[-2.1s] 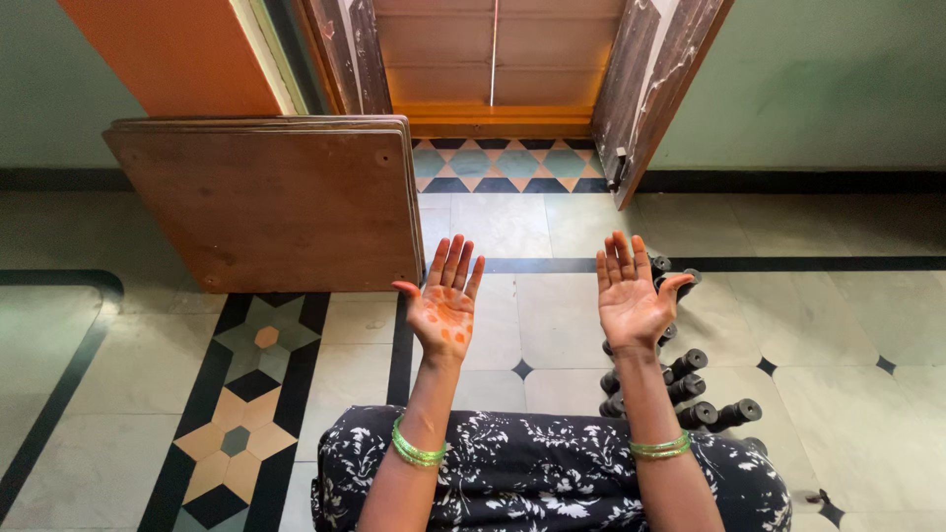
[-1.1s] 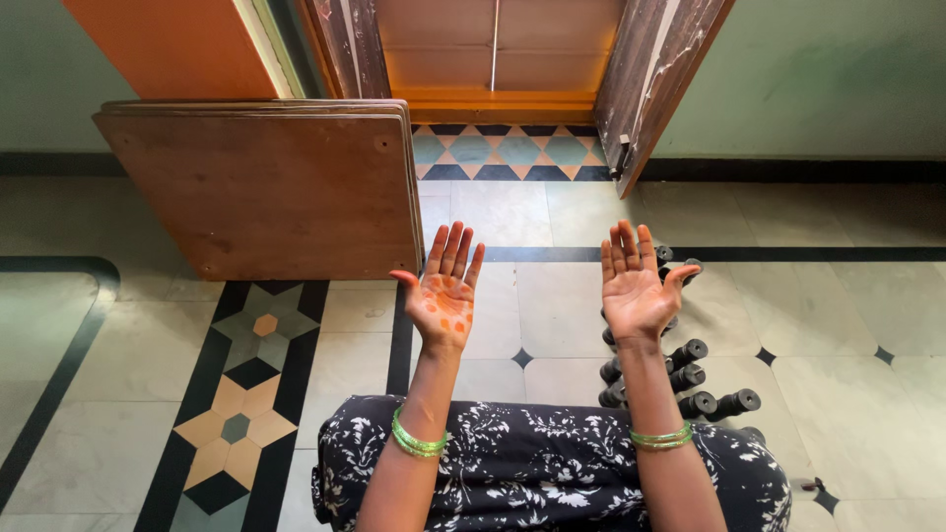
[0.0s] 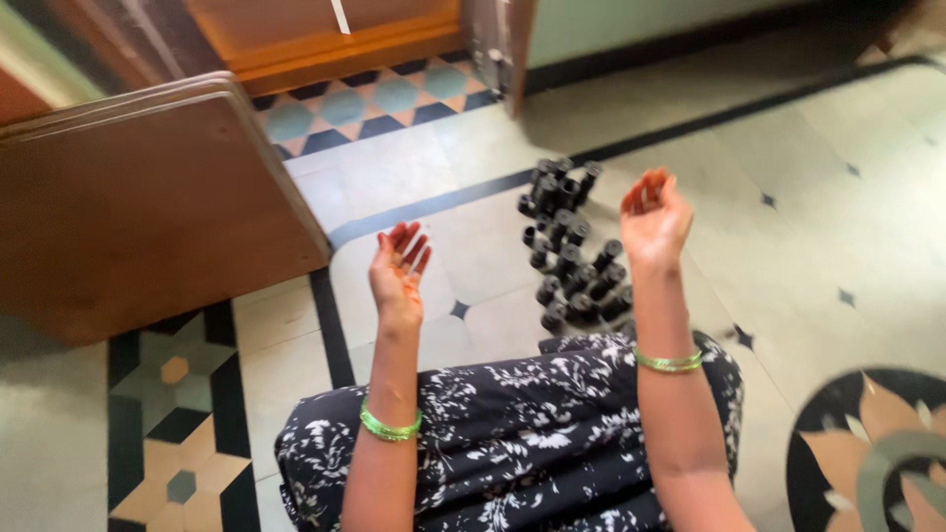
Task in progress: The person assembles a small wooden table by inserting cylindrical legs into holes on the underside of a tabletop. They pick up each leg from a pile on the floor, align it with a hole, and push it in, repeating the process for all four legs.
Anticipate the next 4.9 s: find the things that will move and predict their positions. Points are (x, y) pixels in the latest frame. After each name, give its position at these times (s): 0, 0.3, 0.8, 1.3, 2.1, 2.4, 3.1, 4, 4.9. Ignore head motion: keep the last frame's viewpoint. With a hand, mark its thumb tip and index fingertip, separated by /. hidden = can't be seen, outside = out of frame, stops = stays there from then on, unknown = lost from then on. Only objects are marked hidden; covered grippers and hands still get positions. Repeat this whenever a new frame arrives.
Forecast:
black cylindrical table leg: hidden hidden hidden hidden (477, 217) (463, 203) (378, 210) (232, 249) (153, 144)
left hand: (379, 234)/(404, 226) (396, 233)/(418, 227) (434, 162)/(457, 169) (441, 162)/(459, 169) (483, 244)/(468, 198) (469, 230)/(453, 195) (399, 225)/(378, 217) (248, 261)/(218, 245) (112, 210)/(94, 208)
right hand: (676, 176)/(663, 172) (797, 128)/(777, 126) (710, 251)/(699, 252) (568, 294)/(572, 289) (513, 207)/(510, 200) (526, 192)/(522, 184) (536, 294)/(540, 293) (235, 253)/(234, 245) (164, 154)/(159, 131)

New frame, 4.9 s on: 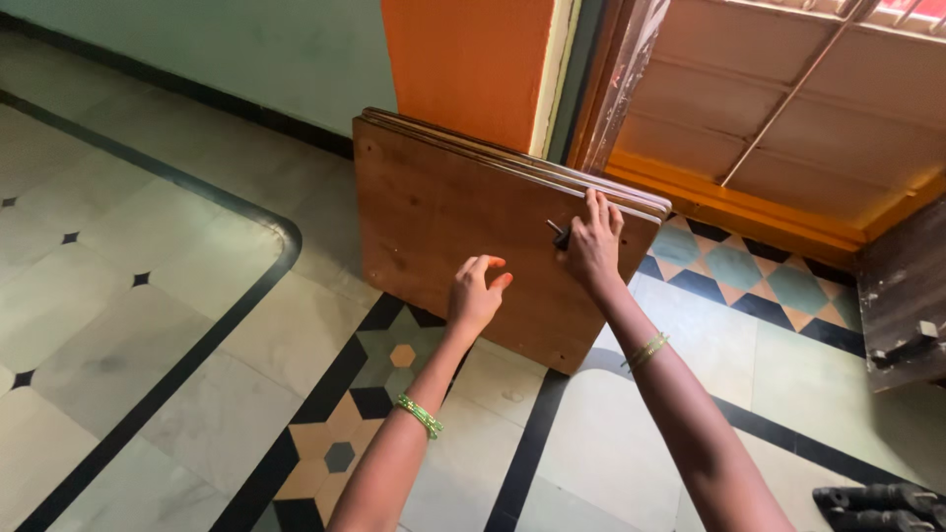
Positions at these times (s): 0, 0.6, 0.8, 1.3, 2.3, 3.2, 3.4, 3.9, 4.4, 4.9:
wooden tabletop board: (488, 248) (474, 276) (464, 297) (567, 389) (651, 446) (659, 445) (664, 447) (673, 446) (679, 440) (684, 457)
black cylindrical table leg: (565, 236) (542, 288) (543, 332) outside outside outside outside outside stops
left hand: (507, 274)/(497, 264) (458, 222)/(477, 205) (462, 253)/(462, 243) (606, 344)/(608, 331) (671, 408)/(721, 382) (637, 396)/(711, 372) (641, 396)/(718, 374) (661, 407)/(728, 380) (670, 413)/(736, 376) (613, 408)/(664, 362)
right hand: (565, 248)/(579, 231) (535, 291)/(548, 265) (530, 311)/(543, 290) (699, 410)/(708, 386) outside/(807, 512) (864, 528)/(896, 522) (874, 507)/(907, 505) (865, 497)/(887, 484) outside outside

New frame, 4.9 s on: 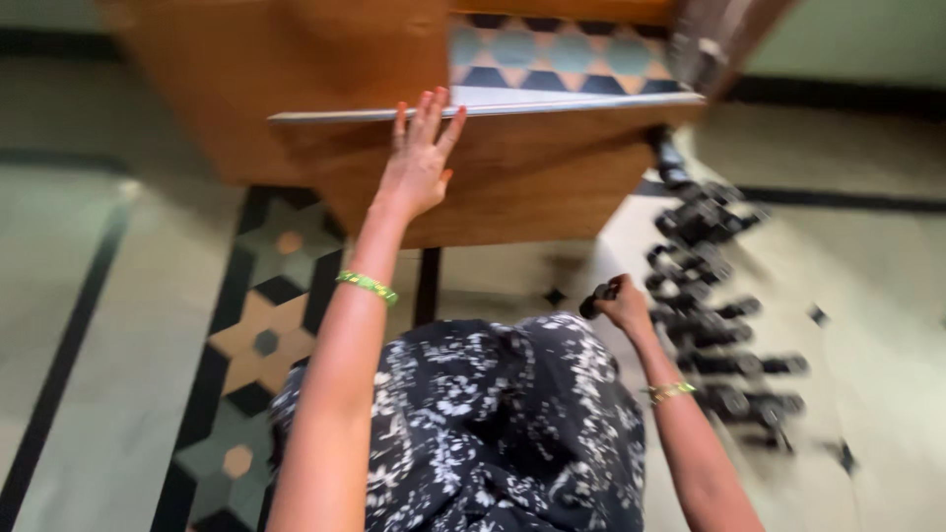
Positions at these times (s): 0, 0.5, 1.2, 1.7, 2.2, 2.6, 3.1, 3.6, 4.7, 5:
wooden tabletop board: (488, 171) (486, 161) (490, 145) (489, 140) (495, 148) (496, 145) (492, 146) (493, 147) (481, 159) (469, 152)
black cylindrical table leg: (600, 299) (531, 78) (504, 62) (491, 83) (376, 179) (311, 169) (313, 164) (314, 149) (302, 148) (302, 148)
left hand: (448, 174)/(459, 105) (363, 126)/(335, 49) (371, 107)/(323, 81) (309, 91)/(298, 56) (314, 138)/(297, 74) (311, 142)/(296, 77) (311, 136)/(292, 78) (312, 130)/(295, 81) (410, 122)/(378, 91) (499, 134)/(479, 64)
right hand: (594, 300)/(613, 280) (531, 53)/(543, 33) (498, 79)/(507, 36) (496, 88)/(501, 47) (387, 163)/(394, 160) (329, 176)/(342, 157) (329, 168)/(344, 154) (336, 144)/(360, 135) (503, 174)/(510, 155) (600, 250)/(602, 248)

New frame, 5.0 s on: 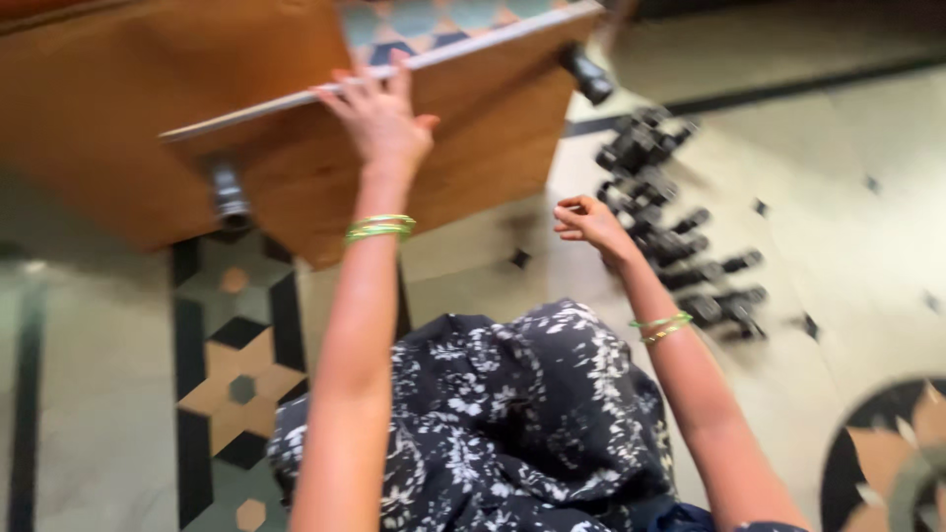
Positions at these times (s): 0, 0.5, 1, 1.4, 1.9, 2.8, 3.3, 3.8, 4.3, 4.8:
wooden tabletop board: (406, 148) (399, 131) (410, 138) stops
black cylindrical table leg: hidden hidden hidden (586, 197) (552, 211) (550, 205) (551, 203) (545, 191) (546, 190) (551, 197)
right hand: (560, 211)/(561, 209) (612, 218)/(615, 204) (602, 210)/(607, 197) (578, 199)/(589, 184) (537, 209)/(540, 208) (540, 206)/(547, 208) (542, 202)/(549, 205) (540, 209)/(555, 180) (541, 213)/(560, 185) (614, 229)/(613, 216)

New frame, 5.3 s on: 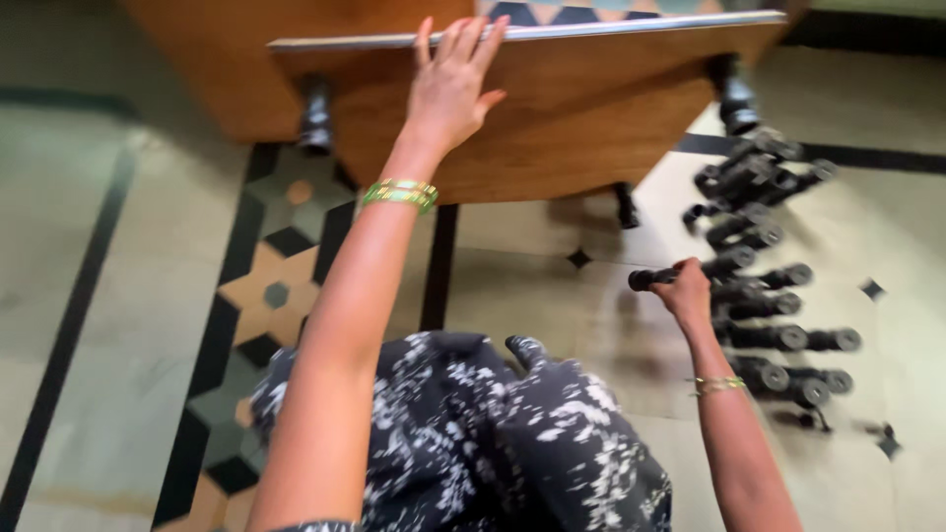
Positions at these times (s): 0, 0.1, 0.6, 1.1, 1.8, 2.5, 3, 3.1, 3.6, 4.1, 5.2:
wooden tabletop board: (532, 112) (533, 114) (531, 112) (484, 115) (465, 109) (466, 111) (473, 106) (477, 107) (524, 105) (521, 111) (528, 147)
black cylindrical table leg: (315, 115) (315, 115) hidden hidden hidden hidden hidden hidden hidden hidden (348, 142)
black cylindrical table leg: (655, 278) (639, 273) (558, 238) (399, 224) hidden hidden hidden hidden (387, 202) stops
left hand: (498, 97)/(496, 17) (482, 82)/(476, 16) (399, 47)/(381, 15) (391, 67)/(358, 6) (398, 68)/(366, 8) (399, 77)/(370, 13) (401, 77)/(368, 6) (399, 77)/(366, 3) (393, 49)/(370, 6) (382, 59)/(364, 25) (365, 137)/(339, 159)
right hand: (652, 284)/(680, 268) (639, 278)/(669, 265) (568, 231)/(578, 209) (402, 228)/(403, 218) (399, 219)/(401, 216) (388, 227)/(391, 209) (404, 224)/(415, 200) (407, 224)/(421, 199) (566, 165)/(569, 165) (670, 45)/(718, 11) (663, 80)/(687, 84)

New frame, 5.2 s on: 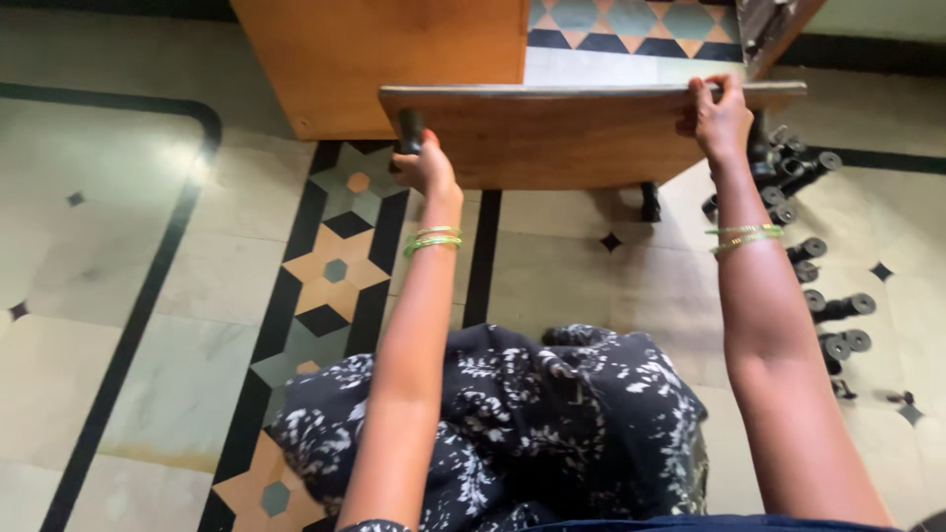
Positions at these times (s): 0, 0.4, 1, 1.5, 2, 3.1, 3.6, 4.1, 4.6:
wooden tabletop board: (569, 136) (580, 150) (584, 158) (578, 160) (578, 160) (595, 176) (577, 179) (560, 188) (554, 182)
black cylindrical table leg: (758, 145) (753, 152) (745, 164) hidden hidden (739, 202) (714, 264) (674, 297) hidden
black cylindrical table leg: (409, 133) (408, 143) (407, 149) hidden hidden (413, 172) hidden hidden hidden
left hand: (424, 129)/(395, 151) (430, 125)/(406, 156) (422, 108)/(397, 174) (422, 117)/(404, 166) (420, 117)/(403, 167) (437, 146)/(427, 177) (430, 205)/(422, 201) (426, 245)/(426, 238) (431, 250)/(425, 242)
right hand: (690, 74)/(710, 78) (692, 109)/(761, 93) (760, 131)/(806, 171) (747, 109)/(793, 166) (752, 103)/(799, 170) (755, 175)/(789, 186) (732, 237)/(771, 240) (699, 273)/(692, 272) (675, 268)/(679, 255)

